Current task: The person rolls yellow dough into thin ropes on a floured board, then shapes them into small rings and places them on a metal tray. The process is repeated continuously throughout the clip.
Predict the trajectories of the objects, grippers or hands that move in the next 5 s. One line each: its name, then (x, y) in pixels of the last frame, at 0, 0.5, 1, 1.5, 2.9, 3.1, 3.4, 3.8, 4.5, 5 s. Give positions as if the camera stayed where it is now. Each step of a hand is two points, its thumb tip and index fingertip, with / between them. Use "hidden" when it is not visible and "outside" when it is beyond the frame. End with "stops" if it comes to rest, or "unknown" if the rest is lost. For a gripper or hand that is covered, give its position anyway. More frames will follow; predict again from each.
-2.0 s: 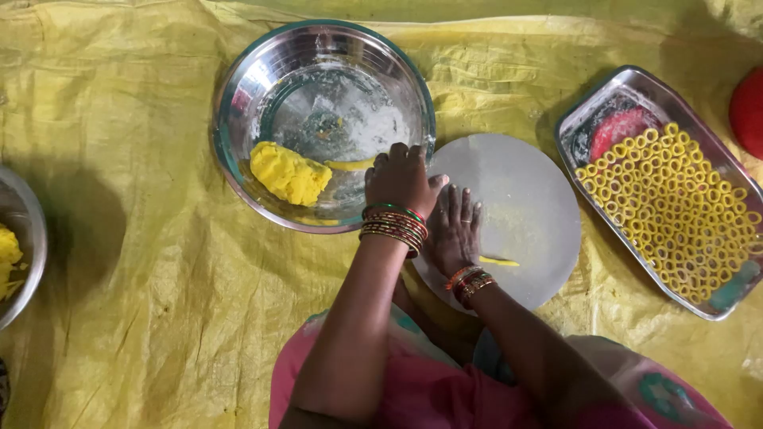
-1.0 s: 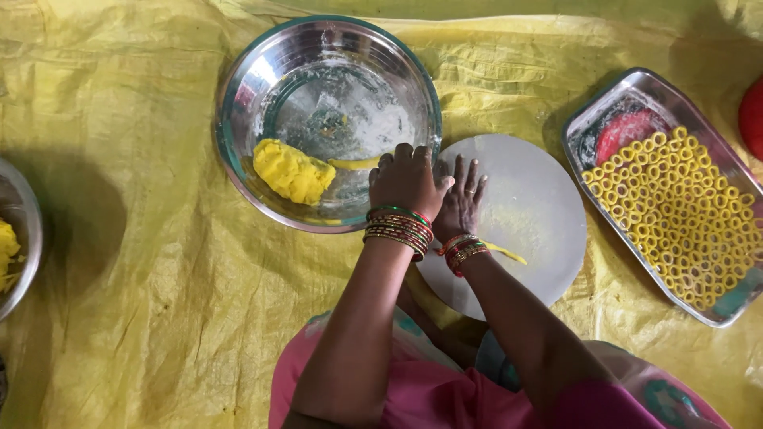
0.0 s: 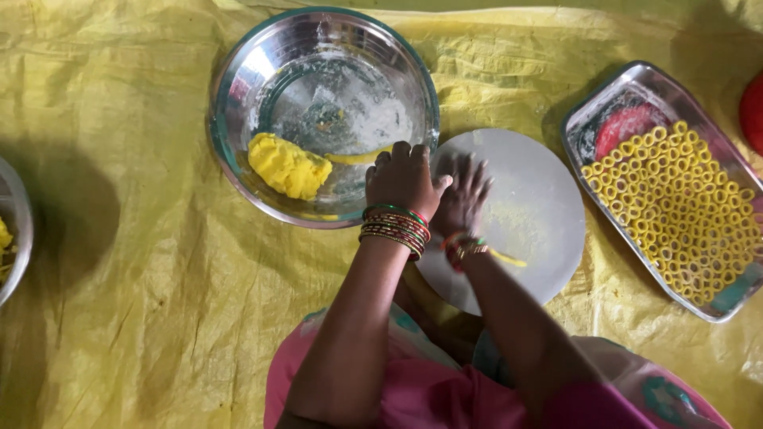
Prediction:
thin yellow dough rope: (498, 256) (508, 269) (448, 213) (449, 214) (489, 229) (473, 224) (492, 231) (493, 234) (482, 233) (481, 228)
left hand: (447, 182)/(421, 154) (446, 184)/(421, 154) (447, 182)/(422, 154) (446, 183)/(421, 158) (442, 183)/(416, 158) (440, 185)/(415, 158) (437, 187)/(411, 163) stops
right hand: (433, 187)/(457, 154) (437, 204)/(458, 169) (458, 220)/(479, 185) (458, 215)/(481, 179) (505, 199)/(531, 172) (487, 221)/(504, 189) (520, 206)/(546, 175) (533, 205)/(559, 177) (508, 223)/(531, 193) (541, 228)/(536, 223)

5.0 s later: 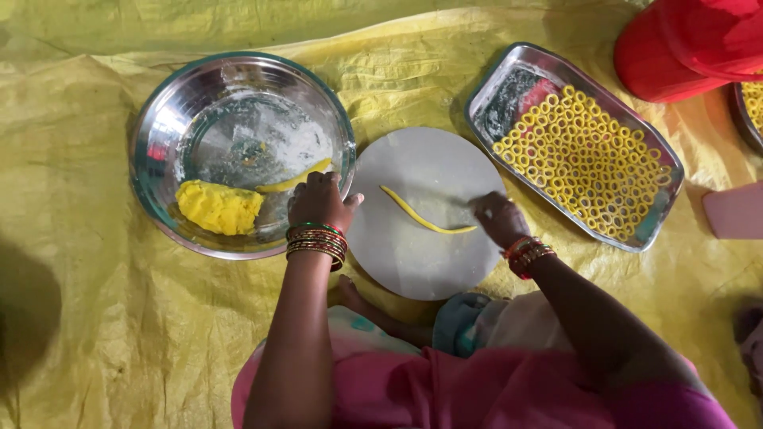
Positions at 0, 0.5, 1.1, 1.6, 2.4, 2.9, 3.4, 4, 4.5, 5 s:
thin yellow dough rope: (423, 223) (418, 211) (423, 220) (422, 234) (415, 241) (409, 244) (412, 247) (417, 237) (417, 236) (419, 225)
left hand: (360, 199)/(333, 180) (415, 254)/(411, 221) (408, 221)/(415, 202) (400, 217)/(402, 210) (392, 214)/(391, 209) (389, 215)/(389, 210) (387, 214)/(386, 212) (388, 217)/(384, 209) (391, 218)/(391, 213) (394, 215)/(396, 213)
right hand: (475, 211)/(471, 207) (459, 227)/(461, 225) (490, 200)/(488, 191) (445, 203)/(459, 174) (431, 229)/(436, 194) (424, 242)/(425, 206) (430, 230)/(437, 195) (454, 198)/(467, 166) (455, 181)/(464, 158) (454, 222)/(456, 214)

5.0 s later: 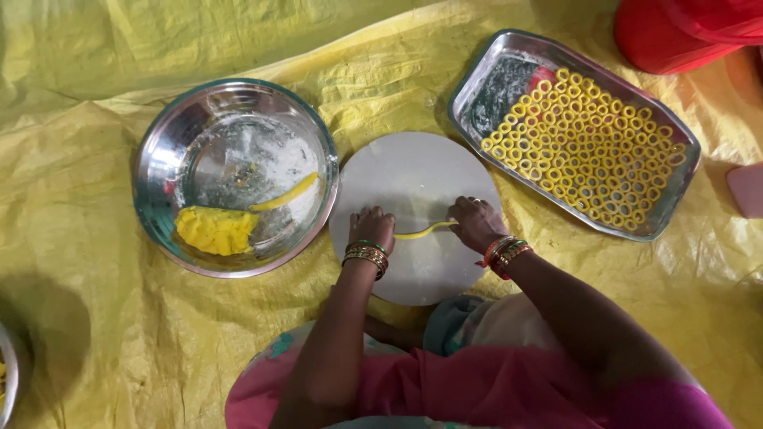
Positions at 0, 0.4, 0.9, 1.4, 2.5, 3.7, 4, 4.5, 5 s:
thin yellow dough rope: (416, 235) (417, 224) (424, 229) (451, 244) (423, 269) (414, 265) (406, 215) (413, 237) (420, 259)
left hand: (387, 229)/(390, 226) (399, 226)/(391, 217) (393, 221)/(398, 215) (455, 252)/(443, 219) (441, 231)/(443, 239) (442, 230)/(441, 230) (412, 216)/(423, 200) (452, 236)/(451, 225) (454, 242)/(450, 228)
right hand: (450, 229)/(451, 220) (460, 232)/(455, 222) (486, 246)/(485, 248) (510, 222)/(489, 227) (468, 238)/(475, 225) (456, 237)/(461, 226) (464, 234)/(461, 234) (462, 243)/(460, 238) (468, 234)/(466, 224)

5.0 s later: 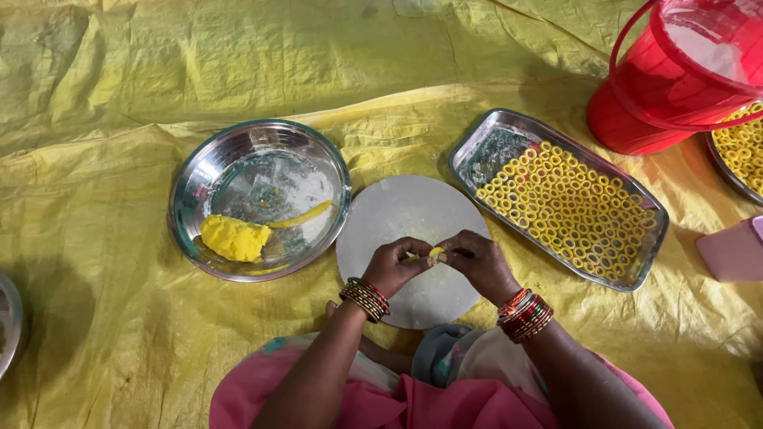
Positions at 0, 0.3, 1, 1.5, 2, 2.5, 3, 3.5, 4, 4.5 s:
left hand: (431, 262)/(430, 253) (433, 260)/(432, 260) (430, 252)/(434, 258) (430, 257)/(433, 256) (426, 255)/(430, 261) (428, 256)/(429, 265) (432, 262)/(432, 266) (430, 260)/(428, 269) (427, 255)/(426, 266) (427, 258)/(427, 261)

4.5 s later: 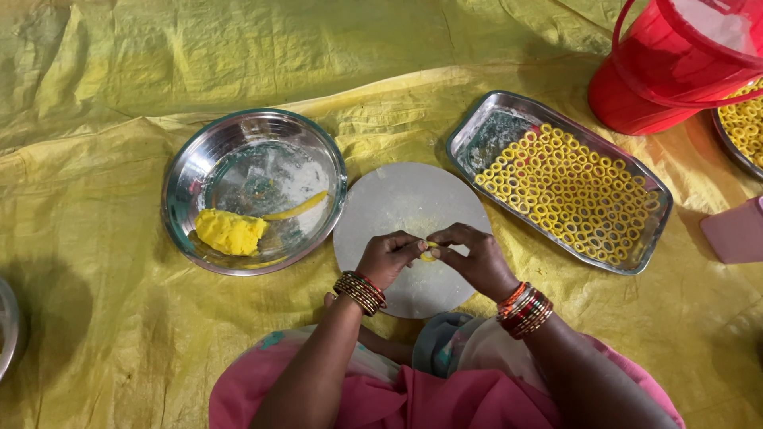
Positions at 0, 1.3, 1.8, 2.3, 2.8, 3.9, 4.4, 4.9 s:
thin yellow dough rope: hidden (376, 236) (379, 240) (379, 240) (395, 241) (408, 234) (399, 246) (399, 244)
small yellow dough ring: (428, 251) (476, 168) (463, 172) stops
left hand: (424, 246)/(425, 249) (397, 228)/(397, 227) (399, 235)/(398, 233) (398, 238)/(398, 236) (380, 196)/(397, 199) (392, 258)/(380, 237) stops
right hand: (437, 254)/(435, 241) (483, 173)/(484, 170) (474, 181)/(466, 174) (491, 185)/(478, 169) (436, 228)/(430, 210) (456, 209)/(458, 199) (399, 219)/(408, 190) (398, 220)/(408, 190)

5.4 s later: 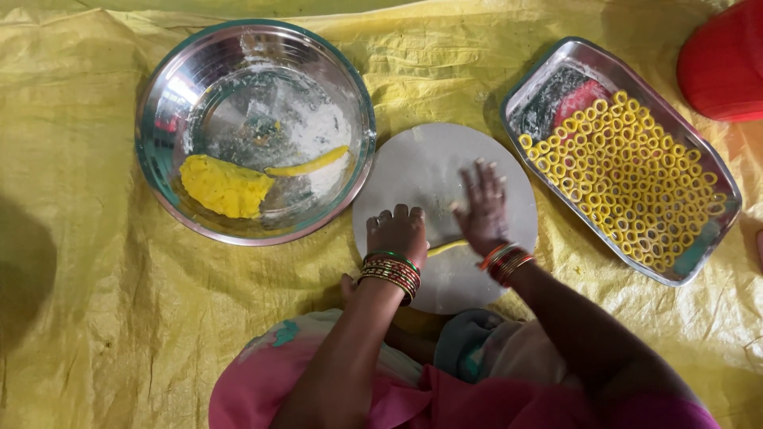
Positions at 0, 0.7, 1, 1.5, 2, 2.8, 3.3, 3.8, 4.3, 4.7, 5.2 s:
thin yellow dough rope: (444, 248) (445, 241) (474, 227) (474, 242) (478, 259) (432, 237) (429, 240) (427, 244) (425, 248) (423, 228) hidden
left hand: (425, 243)/(415, 216) (416, 235)/(411, 230) (415, 227)/(412, 221) (416, 223)/(412, 226) (424, 237)/(414, 227) (407, 238)/(402, 233) (407, 230)/(399, 224) (406, 226)/(399, 223) stops
right hand: (451, 207)/(462, 169) (458, 189)/(468, 161) (418, 200)/(424, 163) (418, 230)/(419, 197) (422, 239)/(424, 200) (435, 199)/(447, 166) (429, 224)/(435, 183) (421, 242)/(428, 197) (421, 235)/(428, 192) (418, 195)/(432, 159) (419, 229)/(422, 190)

